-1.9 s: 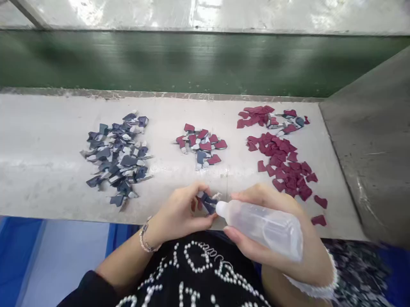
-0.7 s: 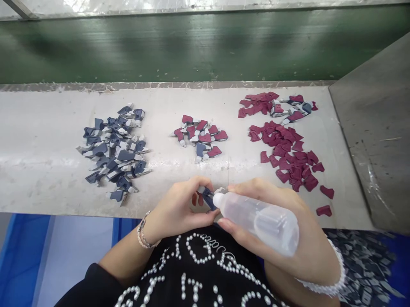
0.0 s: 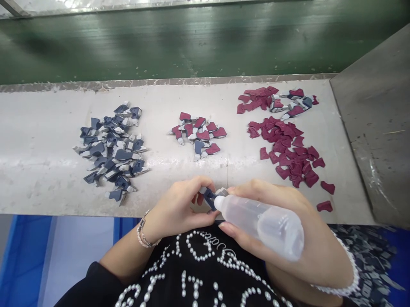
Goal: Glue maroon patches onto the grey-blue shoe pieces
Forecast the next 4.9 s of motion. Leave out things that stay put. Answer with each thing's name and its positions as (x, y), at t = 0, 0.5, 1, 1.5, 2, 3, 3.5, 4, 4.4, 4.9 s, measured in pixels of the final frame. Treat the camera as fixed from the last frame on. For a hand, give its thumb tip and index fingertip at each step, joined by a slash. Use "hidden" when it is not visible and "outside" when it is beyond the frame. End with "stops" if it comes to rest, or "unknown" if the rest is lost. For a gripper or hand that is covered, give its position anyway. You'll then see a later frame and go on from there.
clear plastic glue bottle: (261, 224) (262, 227) (264, 232) (272, 218) (296, 201) (232, 170) stops
grey-blue shoe piece: (210, 198) (211, 198) (209, 193) (211, 193) (167, 174) (188, 216) (200, 203) (205, 192) (208, 189) (209, 190)
maroon patch: hidden hidden hidden hidden hidden hidden (285, 159) (233, 207) (225, 203) (215, 194)
left hand: (217, 214)/(213, 196) (215, 212)/(212, 195) (213, 205)/(211, 189) (215, 204)/(211, 190) (178, 180)/(169, 170) (195, 218)/(193, 210) (207, 213)/(200, 196) (218, 204)/(201, 188) (214, 197)/(204, 187) (214, 199)/(206, 191)
right hand: (224, 224)/(233, 217) (224, 229)/(225, 211) (225, 231)/(224, 217) (233, 218)/(238, 208) (251, 209)/(257, 183) (273, 167)/(273, 155) (281, 160)/(282, 156) (233, 207)/(228, 203) (228, 201)/(222, 200) (219, 194)/(227, 196)

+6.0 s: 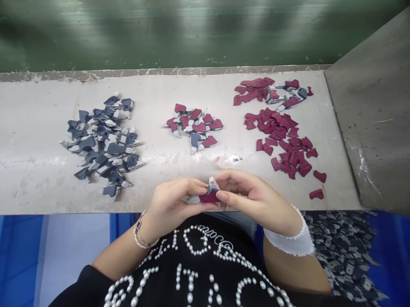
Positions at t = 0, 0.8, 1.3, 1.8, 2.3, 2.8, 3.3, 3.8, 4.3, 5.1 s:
clear plastic glue bottle: (229, 160) (229, 160) (229, 160) (229, 160) (229, 160) (229, 160) (229, 160) (223, 163) (249, 172) (262, 217)
grey-blue shoe piece: (208, 194) (207, 197) (209, 193) (208, 202) (211, 201) (209, 204) (176, 135) stops
maroon patch: (209, 197) (208, 203) (210, 196) hidden hidden hidden (177, 134) stops
grey-blue shoe piece: hidden hidden hidden hidden hidden hidden hidden (113, 152) (129, 143) (205, 187)
left hand: (217, 208)/(206, 196) (217, 210)/(208, 204) (207, 201)/(203, 189) (209, 206)/(207, 199) (214, 205)/(212, 200) (211, 207)/(207, 207) (174, 146)/(173, 132) (119, 155)/(118, 134) (125, 145)/(130, 140) (212, 202)/(210, 176)
right hand: (214, 192)/(212, 191) (211, 190)/(217, 201) (212, 195)/(205, 198) (217, 206)/(203, 205) (219, 206)/(208, 209) (217, 205)/(208, 212) (235, 201)/(243, 202) (221, 166)/(215, 155) (251, 168)/(233, 161) (228, 216)/(241, 205)

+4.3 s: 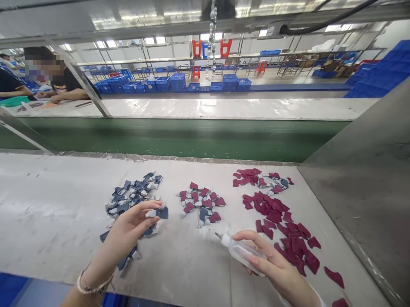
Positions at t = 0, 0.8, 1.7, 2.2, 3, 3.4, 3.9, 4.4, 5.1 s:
clear plastic glue bottle: (246, 253) (250, 295) (241, 289) (244, 289) (244, 291) (248, 297) (247, 294) (248, 295) (250, 302)
grey-blue shoe piece: (160, 212) (211, 267) (211, 268) (212, 268) stops
left hand: (158, 214)/(160, 209) (218, 288)/(216, 254) (219, 292)/(218, 253) (220, 292)/(218, 252) (219, 291)/(220, 251) stops
right hand: (247, 249)/(235, 240) (229, 299)/(238, 283) (221, 293)/(229, 275) (224, 295)/(231, 278) (226, 298)/(232, 280) (228, 299)/(234, 288) (228, 301)/(232, 285) (229, 298)/(231, 284) outside/(233, 291)

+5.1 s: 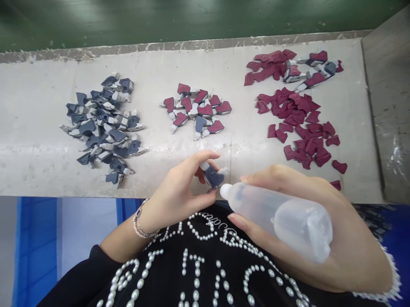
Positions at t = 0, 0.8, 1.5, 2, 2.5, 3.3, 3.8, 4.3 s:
clear plastic glue bottle: (279, 218) (326, 239) (320, 228) (307, 222) (303, 233) (303, 226) (313, 231) (350, 188)
grey-blue shoe piece: (213, 176) (212, 176) (217, 185) (216, 184) (214, 181) (212, 175) (214, 178) (207, 179)
left hand: (219, 192)/(222, 158) (220, 194)/(216, 162) (224, 206)/(232, 158) (223, 204)/(232, 160) (220, 200)/(227, 154) (215, 189)/(219, 152) (216, 193)/(221, 156) (216, 197)/(210, 166)
right hand: (231, 214)/(242, 201) (251, 224)/(247, 195) (249, 215)/(268, 200) (237, 209)/(257, 195) (225, 222)/(267, 214) (235, 216)/(249, 204) (244, 212)/(253, 200) (289, 186)/(297, 152)

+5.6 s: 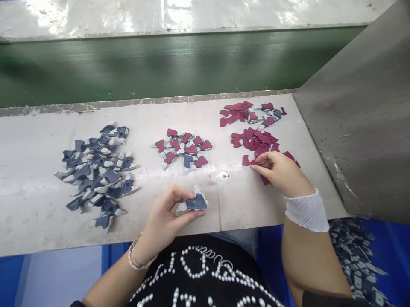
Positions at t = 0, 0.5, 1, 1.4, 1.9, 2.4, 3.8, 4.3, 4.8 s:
grey-blue shoe piece: (194, 202) (196, 215) (205, 208) (204, 209) (204, 220) (204, 220) (197, 222) (198, 230) (200, 226)
maroon patch: (258, 163) (260, 173) (215, 218) (208, 213) (206, 223) (205, 226) (201, 218) (200, 227) (201, 233)
left hand: (201, 210)/(191, 200) (204, 227)/(189, 215) (208, 216)/(201, 209) (212, 221)/(200, 212) (213, 232)/(200, 222) (214, 234)/(200, 224) (204, 227)/(203, 228) (203, 232)/(205, 238) (206, 239)/(204, 240)
right hand: (252, 165)/(256, 165) (254, 175)/(254, 176) (221, 221)/(218, 220) (210, 216)/(224, 216) (208, 225)/(212, 221) (208, 215)/(210, 223) (204, 217)/(196, 221) (204, 222)/(199, 222) (207, 230)/(202, 241)

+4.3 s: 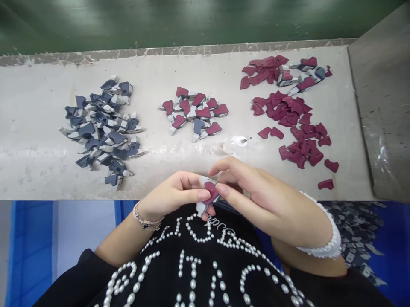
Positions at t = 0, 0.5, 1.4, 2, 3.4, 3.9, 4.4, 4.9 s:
clear plastic glue bottle: (236, 143) (236, 143) (239, 142) (285, 167) (298, 219) (288, 216) (284, 223) (291, 224)
grey-blue shoe piece: (208, 193) (210, 190) (187, 130) stops
maroon patch: (210, 191) (210, 197) (187, 129) stops
grey-blue shoe piece: (117, 137) (117, 137) (131, 126) (176, 148) (210, 183) stops
left hand: (214, 195)/(214, 202) (216, 203)/(214, 203) (137, 133)/(143, 116) (170, 148)/(171, 147) (220, 202)/(208, 168) (224, 203)/(211, 169) (222, 201)/(211, 169) (219, 200)/(210, 165)
right hand: (217, 185)/(210, 185) (219, 193)/(212, 204) (235, 144)/(229, 131) (277, 204)/(250, 149) (227, 215)/(257, 191) (222, 207)/(258, 199) (223, 210)/(257, 206) (224, 203)/(259, 208)

